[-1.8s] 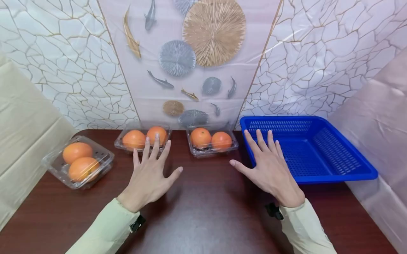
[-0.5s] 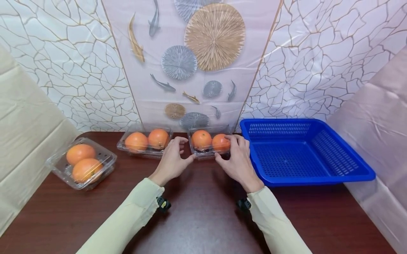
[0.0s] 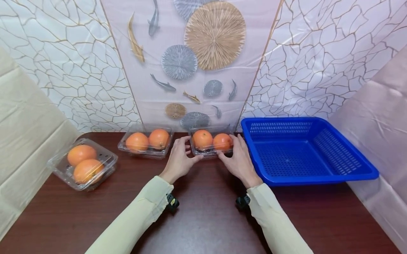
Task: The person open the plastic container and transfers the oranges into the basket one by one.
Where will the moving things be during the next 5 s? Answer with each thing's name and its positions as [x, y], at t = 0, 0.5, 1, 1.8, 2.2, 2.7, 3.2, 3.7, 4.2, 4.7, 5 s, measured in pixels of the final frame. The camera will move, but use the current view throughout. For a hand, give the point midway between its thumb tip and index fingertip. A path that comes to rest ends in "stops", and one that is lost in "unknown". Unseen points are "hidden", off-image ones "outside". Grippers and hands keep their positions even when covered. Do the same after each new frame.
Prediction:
clear plastic clamshell container: [212, 143] [210, 144] [207, 148] [205, 152] [205, 152] [204, 153] [203, 154] stops
orange: [223, 143] [220, 145] [218, 150] [215, 155] [216, 154] [212, 157] stops
left hand: [200, 146] [199, 148] [194, 153] [189, 157] [189, 158] [189, 163] stops
right hand: [228, 142] [228, 146] [227, 152] [228, 156] [228, 157] [228, 160] [226, 162] [224, 160] [224, 162] stops

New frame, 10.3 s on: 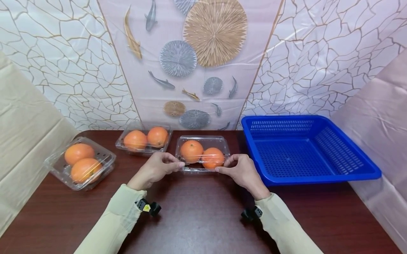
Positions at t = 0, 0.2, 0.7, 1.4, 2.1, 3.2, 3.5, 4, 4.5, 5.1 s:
orange: [213, 158] [213, 158] [213, 158] [213, 158] [213, 158] [213, 155] [213, 155] [214, 153] [214, 148] [216, 143]
right hand: [224, 167] [225, 165] [225, 159] [210, 150] [212, 150] [211, 154] [210, 155] [211, 151] [211, 146] [212, 140]

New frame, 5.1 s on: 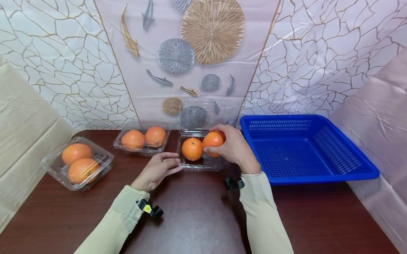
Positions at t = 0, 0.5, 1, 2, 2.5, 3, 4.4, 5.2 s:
orange: [214, 143] [219, 138] [227, 133] [242, 126] [247, 126] [251, 126] [261, 129] [262, 132]
right hand: [210, 140] [217, 134] [224, 129] [241, 119] [247, 118] [251, 118] [264, 122] [265, 126]

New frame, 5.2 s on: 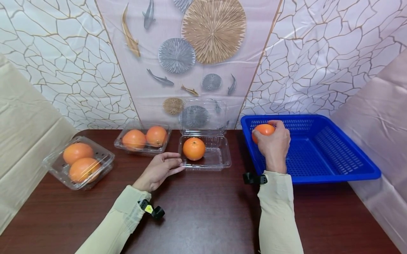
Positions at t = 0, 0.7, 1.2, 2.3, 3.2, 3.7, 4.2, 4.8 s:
orange: [263, 132] [263, 136] [263, 138] [262, 143] hidden hidden hidden hidden
right hand: [266, 126] [264, 132] [264, 135] [262, 140] [263, 138] [265, 133] [264, 129] [261, 125]

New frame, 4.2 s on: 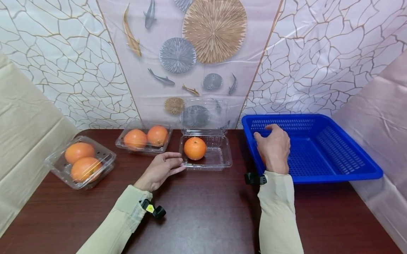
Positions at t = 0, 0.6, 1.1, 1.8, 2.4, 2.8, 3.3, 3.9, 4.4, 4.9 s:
right hand: [265, 129] [262, 124] [259, 123] [251, 122] [245, 123] [240, 124] [235, 125] [227, 128] [223, 129] [216, 132]

